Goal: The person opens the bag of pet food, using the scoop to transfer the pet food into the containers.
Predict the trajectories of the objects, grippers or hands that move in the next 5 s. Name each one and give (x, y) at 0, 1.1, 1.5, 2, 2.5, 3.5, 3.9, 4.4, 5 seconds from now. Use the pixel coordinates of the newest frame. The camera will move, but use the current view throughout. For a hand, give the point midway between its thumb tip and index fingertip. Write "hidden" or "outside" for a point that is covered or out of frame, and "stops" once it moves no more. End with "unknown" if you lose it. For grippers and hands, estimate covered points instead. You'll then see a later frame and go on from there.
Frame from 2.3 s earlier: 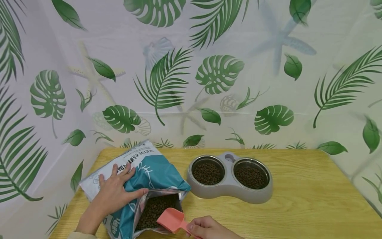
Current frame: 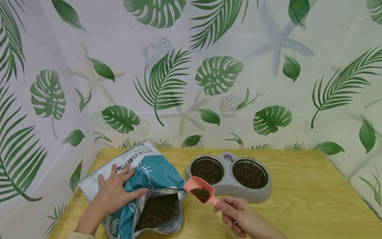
pink plastic scoop: (204, 193) (257, 176) (266, 172) (298, 188) (299, 193) stops
teal and white pet food bag: (137, 187) (137, 187) (137, 187) (137, 187) (137, 187) (131, 180) (118, 167) (119, 167) (120, 169)
right hand: (220, 199) (264, 180) (274, 176) (297, 194) unknown

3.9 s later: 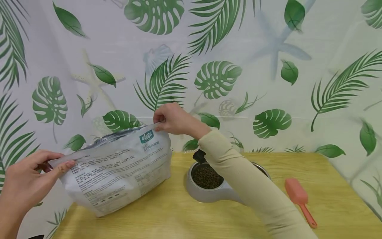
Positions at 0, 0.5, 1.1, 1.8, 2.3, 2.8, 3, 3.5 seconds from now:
left hand: (87, 157) (88, 154) (102, 157) (89, 133) (96, 135) (104, 136) (110, 136) unknown
right hand: (166, 127) (157, 130) (154, 136) (151, 122) (145, 122) (145, 125) (141, 126) unknown

